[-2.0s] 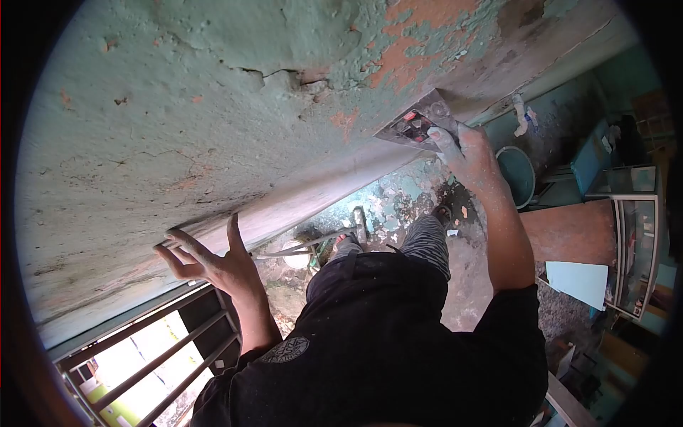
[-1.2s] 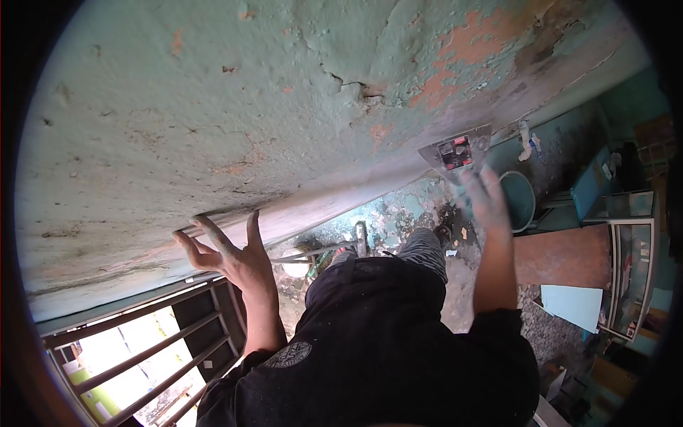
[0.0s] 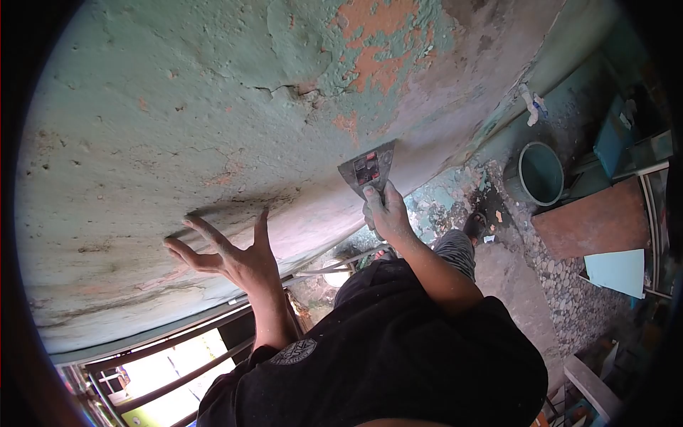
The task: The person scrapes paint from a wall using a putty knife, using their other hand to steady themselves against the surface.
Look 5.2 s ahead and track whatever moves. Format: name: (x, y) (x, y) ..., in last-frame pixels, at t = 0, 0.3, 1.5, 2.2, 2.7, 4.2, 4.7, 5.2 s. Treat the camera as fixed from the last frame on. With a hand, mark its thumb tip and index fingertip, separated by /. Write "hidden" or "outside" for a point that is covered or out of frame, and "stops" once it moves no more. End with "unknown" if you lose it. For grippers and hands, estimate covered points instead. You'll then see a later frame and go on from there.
wide metal putty knife: (370, 177) (371, 179) (375, 175) (409, 158) (418, 157) (425, 138) (421, 147) (421, 145)
right hand: (367, 188)/(367, 190) (368, 188)/(368, 191) (374, 179)/(363, 198) (419, 149)/(401, 167) (427, 147)/(409, 165) (428, 145)/(426, 155) (427, 151)/(425, 161) (426, 149)/(419, 158)

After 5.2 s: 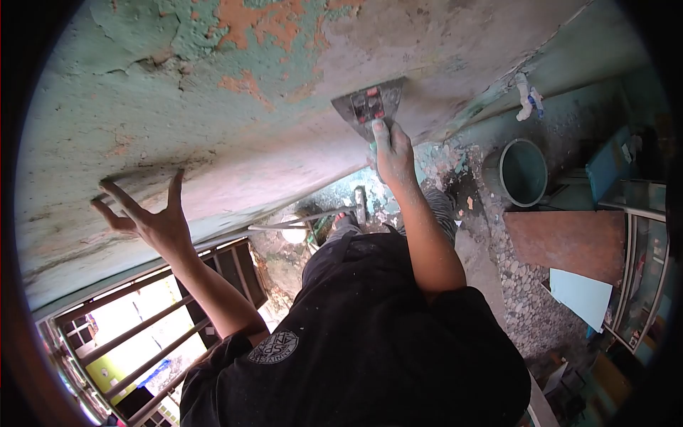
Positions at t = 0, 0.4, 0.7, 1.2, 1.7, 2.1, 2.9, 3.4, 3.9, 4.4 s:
wide metal putty knife: (372, 113) (370, 121) (374, 111) (372, 116) (371, 105) (372, 116) (368, 119) (366, 105) (372, 113) (421, 139)
right hand: (376, 119)/(370, 128) (374, 129)/(366, 138) (375, 119)/(366, 127) (376, 122)/(371, 130) (375, 113)/(368, 126) (379, 121)/(372, 128) (374, 129)/(364, 133) (368, 114)/(359, 126) (376, 118)/(368, 128) (406, 153)/(417, 118)

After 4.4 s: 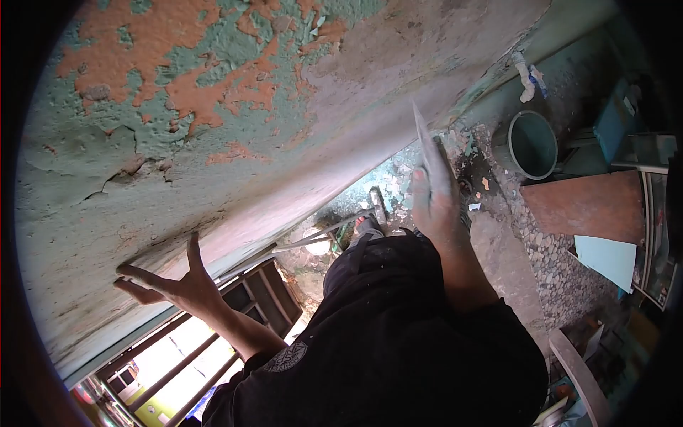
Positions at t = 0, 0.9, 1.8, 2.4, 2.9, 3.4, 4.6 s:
wide metal putty knife: (431, 155) (369, 130) (369, 137) (380, 135) (366, 132) (361, 140) (360, 158)
right hand: (417, 170)/(424, 134) (342, 150)/(370, 103) (345, 153)/(372, 110) (355, 154)/(388, 110) (339, 151)/(367, 107) (341, 161)/(359, 119) (340, 184)/(360, 138)

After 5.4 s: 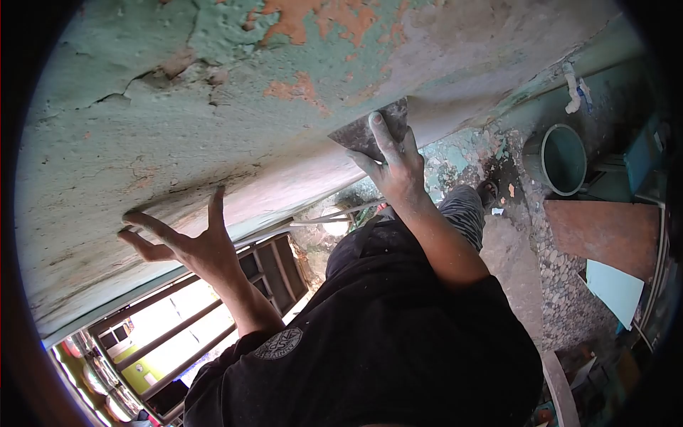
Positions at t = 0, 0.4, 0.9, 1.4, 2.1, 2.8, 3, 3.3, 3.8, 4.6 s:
wide metal putty knife: (372, 137) (349, 154) (350, 143) (358, 137) (353, 141) (347, 142) (346, 144) (344, 141) (346, 137) (349, 120)
right hand: (352, 158)/(375, 115) (332, 176)/(347, 136) (329, 165)/(355, 121) (334, 162)/(358, 116) (332, 161)/(354, 118) (324, 163)/(347, 117) (322, 163)/(348, 117) (320, 163)/(347, 118) (318, 154)/(349, 110) (314, 140)/(360, 80)

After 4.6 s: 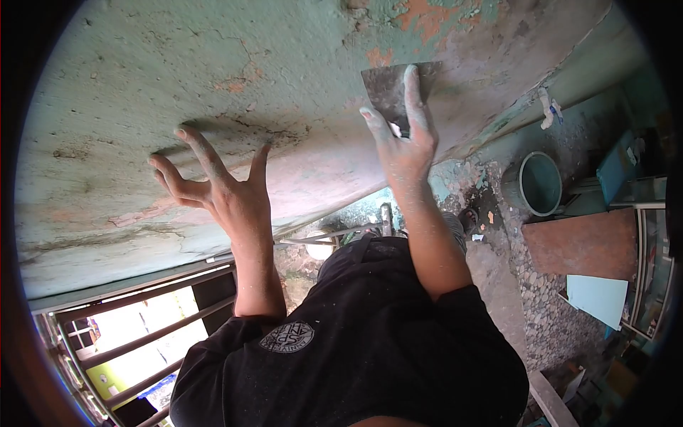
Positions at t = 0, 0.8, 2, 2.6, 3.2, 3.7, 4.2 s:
wide metal putty knife: (398, 99) (380, 158) (376, 135) (400, 122) (377, 136) (375, 137) (375, 132)
left hand: (270, 146)/(186, 125) (270, 150)/(190, 131) (261, 155)/(190, 136) stops
right hand: (365, 113)/(412, 72) (365, 176)/(393, 133) (352, 146)/(395, 111) (372, 130)/(420, 100) (357, 154)/(387, 116) (354, 153)/(384, 115) (356, 151)/(385, 110)

